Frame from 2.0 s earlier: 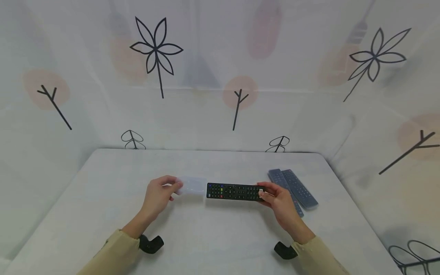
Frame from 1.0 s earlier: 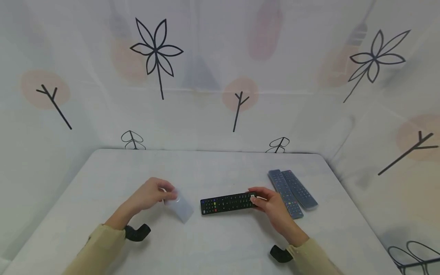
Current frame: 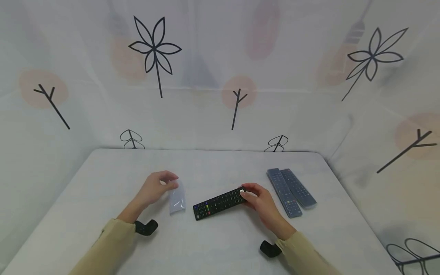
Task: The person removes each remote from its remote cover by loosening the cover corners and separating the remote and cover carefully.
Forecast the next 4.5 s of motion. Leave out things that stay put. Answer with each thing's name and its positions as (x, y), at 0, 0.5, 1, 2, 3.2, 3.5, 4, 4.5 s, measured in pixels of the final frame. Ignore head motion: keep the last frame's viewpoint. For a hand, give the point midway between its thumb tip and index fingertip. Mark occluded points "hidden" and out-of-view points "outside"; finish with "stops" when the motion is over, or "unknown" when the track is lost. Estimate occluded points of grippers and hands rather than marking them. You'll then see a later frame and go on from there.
black remote control: (220, 203) (215, 199) (207, 200) (196, 201) stops
right hand: (248, 190) (240, 184) (229, 180) (211, 180) (205, 182) (206, 181) (214, 177) (229, 177)

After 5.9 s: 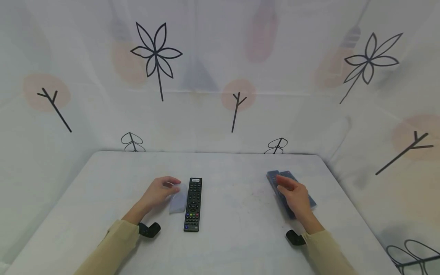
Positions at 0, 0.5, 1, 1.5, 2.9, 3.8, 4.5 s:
black remote control: (280, 192) (280, 192) (283, 195) (280, 194) (267, 196) (247, 205) (235, 210)
translucent silicone remote cover: (280, 192) (280, 192) (283, 195) (280, 194) (267, 196) (247, 205) (235, 210)
left hand: (185, 188) (185, 187) (185, 187) (185, 187) (185, 183) (203, 184) (220, 191)
right hand: (284, 183) (297, 185) (295, 189) (289, 189) (276, 190) (253, 198) (243, 203)

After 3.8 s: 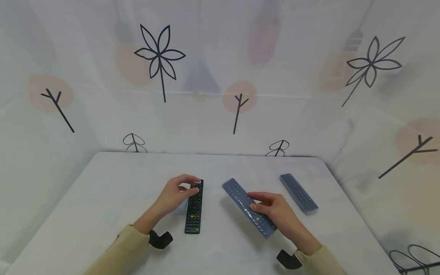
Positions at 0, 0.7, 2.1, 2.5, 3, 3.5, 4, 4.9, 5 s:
black remote control: (248, 207) (236, 213) (231, 213) (233, 212) (229, 208) (225, 202) stops
translucent silicone remote cover: (248, 207) (236, 213) (231, 213) (233, 212) (229, 208) (226, 204) stops
left hand: (204, 186) (222, 193) (220, 190) (220, 189) (219, 185) (222, 185) (228, 187) (234, 188) (235, 188)
right hand: (255, 200) (244, 205) (236, 209) (236, 208) (235, 206) (234, 201) (235, 186) (238, 188) (239, 188)

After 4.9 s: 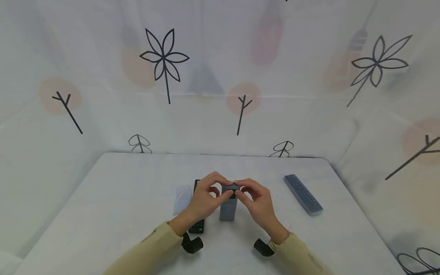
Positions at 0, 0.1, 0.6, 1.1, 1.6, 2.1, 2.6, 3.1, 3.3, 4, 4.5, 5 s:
right hand: (241, 189) (242, 188) (241, 189) (241, 186) (241, 185) (244, 185) (246, 183) (242, 185) (239, 187) (243, 182) stops

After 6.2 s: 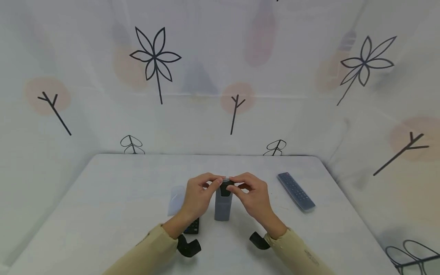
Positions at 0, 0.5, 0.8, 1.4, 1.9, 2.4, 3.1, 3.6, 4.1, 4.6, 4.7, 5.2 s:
left hand: (231, 180) (228, 178) (226, 177) (225, 178) (223, 187) (224, 187) (224, 189) (224, 187) (224, 186) (223, 193) (223, 194) (223, 198)
right hand: (236, 186) (235, 187) (235, 187) (238, 184) (239, 186) (240, 187) (239, 188) (239, 186) (240, 185) (240, 193) (239, 195) (238, 200)

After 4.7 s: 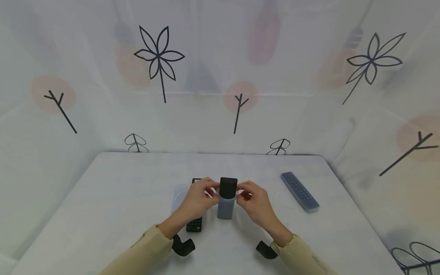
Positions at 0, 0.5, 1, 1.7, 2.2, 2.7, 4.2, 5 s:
left hand: (226, 193) (226, 197) (225, 200) (224, 203) stops
right hand: (243, 194) (241, 199) (240, 202) (239, 206) (239, 208) (239, 209) (242, 191) (239, 187)

